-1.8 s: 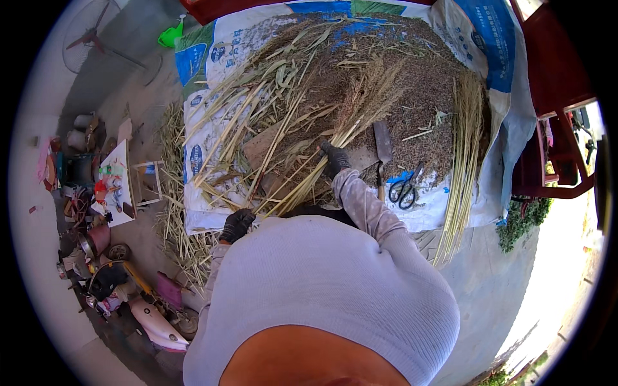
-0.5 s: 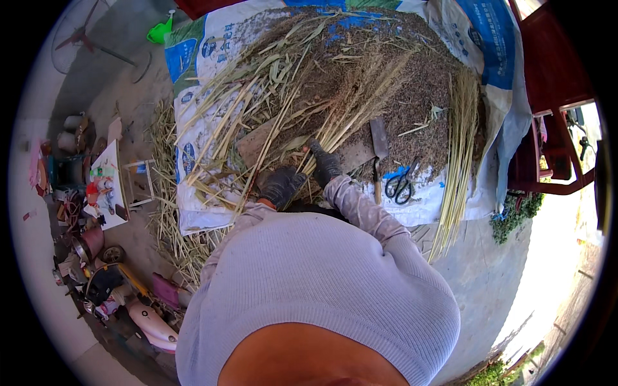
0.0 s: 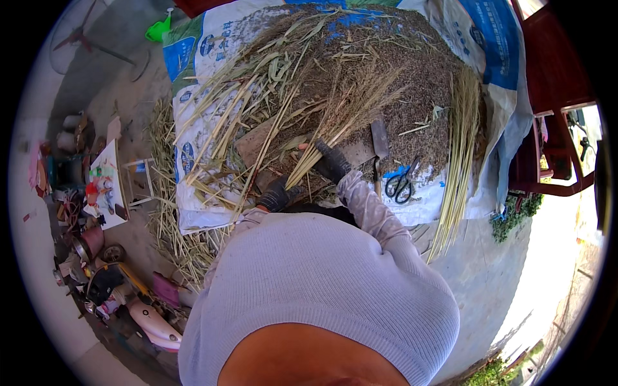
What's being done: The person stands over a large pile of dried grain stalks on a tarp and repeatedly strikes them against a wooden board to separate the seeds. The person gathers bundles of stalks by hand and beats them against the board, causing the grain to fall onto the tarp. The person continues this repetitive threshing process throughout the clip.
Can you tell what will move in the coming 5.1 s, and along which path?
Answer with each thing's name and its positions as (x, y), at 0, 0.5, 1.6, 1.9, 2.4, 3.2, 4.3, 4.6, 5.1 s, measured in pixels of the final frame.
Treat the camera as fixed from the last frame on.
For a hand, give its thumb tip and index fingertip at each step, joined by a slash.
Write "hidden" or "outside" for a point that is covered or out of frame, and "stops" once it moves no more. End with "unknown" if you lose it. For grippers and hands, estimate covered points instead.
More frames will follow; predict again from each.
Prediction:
bundle of stripped sorghum stalks: (333, 137) (322, 137) (343, 146) (329, 168) (330, 172) (315, 154) (323, 150) (327, 146) (345, 140)
single sorghum stalk: (274, 125) (274, 125) (274, 125) (274, 125) (274, 125) (297, 128) (301, 153) (302, 156) (314, 144)
left hand: (299, 190)/(292, 178) (292, 180)/(288, 179) (311, 201)/(304, 189) (258, 225)/(253, 221) (243, 187)/(232, 180) (282, 180)/(275, 177) (262, 203)/(260, 193) (246, 210)/(244, 204) (180, 266)/(175, 263)
right hand: (318, 141)/(309, 141) (313, 149)/(312, 151) (324, 147)/(322, 153) (350, 138)/(347, 146) (342, 142)/(339, 150) (297, 160)/(300, 163) (327, 119)/(326, 122) (341, 117)/(340, 119) (380, 103)/(376, 108)

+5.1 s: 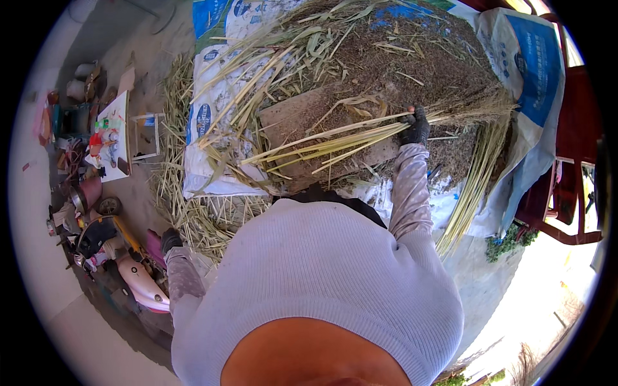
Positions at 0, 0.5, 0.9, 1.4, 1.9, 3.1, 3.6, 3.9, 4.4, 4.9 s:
bundle of stripped sorghum stalks: (377, 133) (358, 123) (369, 119) (369, 116) (353, 128) (362, 131) (362, 135) (365, 131) (365, 132) (362, 136)
black scissors: (432, 178) (432, 178) (432, 178) (432, 178) (432, 178) (432, 178) (432, 178) (433, 185) (431, 187) (419, 200)
left hand: (179, 231)/(174, 227) (313, 130)/(314, 128) (338, 123)/(340, 116) (295, 146)/(296, 153) (201, 157)/(202, 153) (240, 178)/(242, 178) (233, 175)/(236, 176) (231, 177)/(235, 178) (233, 176)/(236, 177) (238, 172)/(240, 172)
right hand: (421, 106)/(415, 110) (377, 95)/(374, 97) (385, 95)/(380, 93) (398, 91)/(394, 89) (420, 105)/(414, 108) (398, 122)/(404, 124) (412, 185)/(415, 189) (414, 182)/(421, 184) (427, 184)/(433, 181) (422, 196)/(428, 201)

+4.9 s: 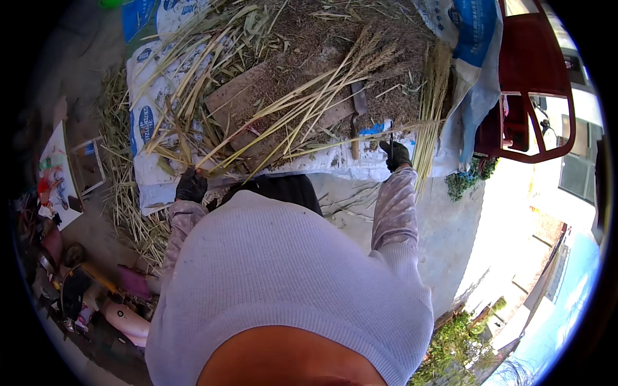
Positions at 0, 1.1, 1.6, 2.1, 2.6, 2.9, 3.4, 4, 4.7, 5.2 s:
black scissors: (390, 143) (383, 102) (378, 105) (272, 133) (222, 178) (212, 180) (267, 171) (385, 137) stops
left hand: (193, 169)/(195, 169) (199, 167)/(199, 175) (197, 169)/(200, 173) (202, 169)/(203, 170) (199, 168)/(204, 172) (205, 173)/(209, 177) (170, 203)/(175, 212) (208, 101)/(193, 99) (239, 89)/(229, 87) (306, 86)/(296, 82)
right hand: (382, 147)/(388, 151) (394, 90)/(400, 87) (381, 105)/(387, 100) (296, 144)/(297, 138) (236, 188)/(238, 179) (224, 191)/(227, 184) (270, 182)/(276, 172) (381, 137)/(387, 136) (324, 90)/(329, 98) (315, 97)/(314, 99)

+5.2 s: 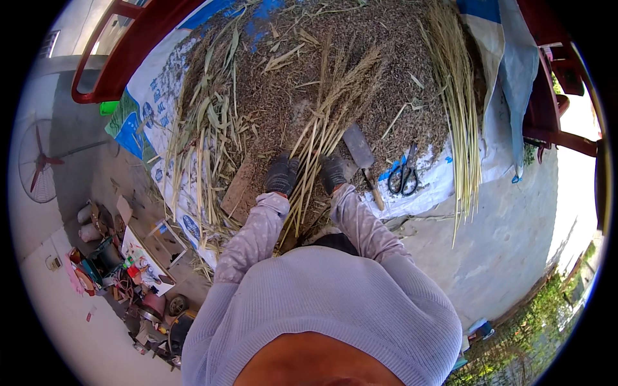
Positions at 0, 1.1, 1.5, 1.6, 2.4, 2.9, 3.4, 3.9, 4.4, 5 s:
bundle of stripped sorghum stalks: (316, 145) (282, 180) (263, 192) (265, 190) (272, 199) (272, 187) (305, 164) (318, 193) (310, 208) (295, 195)
sorghum stalk with long green leaf: hidden hidden hidden hidden hidden hidden hidden hidden (213, 143) (250, 158)
left hand: (297, 160)/(288, 155) (198, 259)/(196, 259) (186, 270)/(183, 270) (189, 270)/(184, 269) (193, 288)/(191, 284) (181, 305)/(180, 305) (219, 310)/(219, 316) (208, 182)/(203, 180) (215, 188)/(213, 180) (236, 231)/(238, 226)
right hand: (317, 156)/(319, 156) (321, 125)/(313, 138) (314, 125)/(308, 138) (317, 123)/(309, 136) (321, 123)/(314, 149) (335, 101)/(324, 120) (332, 115)/(327, 133) (300, 181)/(300, 193) (297, 192)/(296, 205) (272, 188)/(276, 195)

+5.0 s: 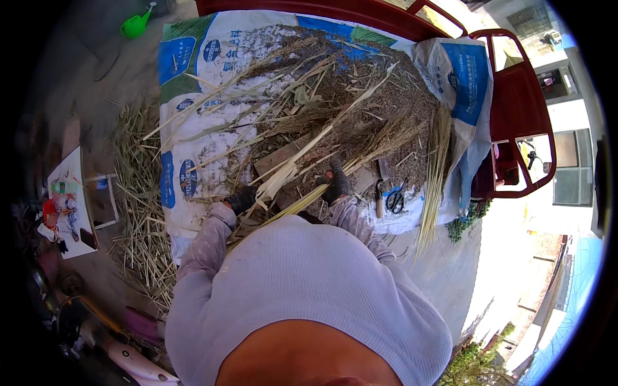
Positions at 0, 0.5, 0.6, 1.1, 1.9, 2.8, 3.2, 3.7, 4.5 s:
bundle of stripped sorghum stalks: (333, 180) (331, 184) (331, 184) (310, 192) (346, 179) (343, 178) (341, 190) (348, 183) (336, 185)
sorghum stalk with long green leaf: (323, 133) (321, 138) (310, 139) (288, 145) stops
sorghum stalk with reddish head: (309, 168) (311, 177) (307, 174) (280, 175) (280, 175) (280, 175) (280, 175) (286, 170) (321, 192)
left hand: (259, 195)/(259, 192) (257, 199)/(258, 197) (256, 193)/(254, 190) (210, 192)/(207, 190) (335, 189)/(328, 189) (317, 188)/(318, 194) (229, 273)/(224, 280) (263, 183)/(259, 183) (289, 225)/(284, 224)
right hand: (336, 161)/(334, 169) (339, 164)/(340, 167) (340, 163)/(339, 164) (318, 167)/(318, 171) (336, 171)/(335, 176) (334, 172)/(337, 174) (353, 166)/(353, 171) (348, 170)/(345, 174) (337, 170)/(335, 172)

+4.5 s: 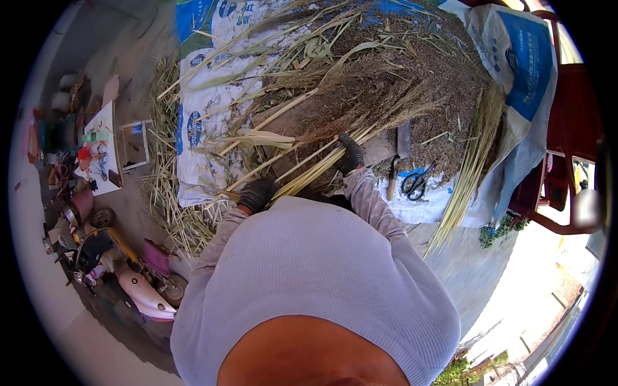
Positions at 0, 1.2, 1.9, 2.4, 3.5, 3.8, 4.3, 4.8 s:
bundle of stripped sorghum stalks: (338, 152) (343, 150) (338, 149) (337, 153) (342, 145) (346, 141) (335, 138) (328, 137)
sorghum stalk with reddish head: (307, 158) (333, 146) (319, 152) hidden hidden hidden hidden hidden
left hand: (276, 187)/(273, 185) (326, 153)/(319, 151) (271, 179)/(270, 176) (227, 165)/(232, 158) (253, 147)/(251, 142) (321, 150)/(319, 147) (297, 161)/(293, 162) (292, 163)/(284, 159)
right hand: (342, 135)/(340, 137) (328, 147)/(323, 147) (339, 134)/(338, 137) (339, 138)/(335, 140) (344, 130)/(338, 130) (338, 132)/(333, 132) (321, 134)/(316, 134) (323, 125)/(315, 126)

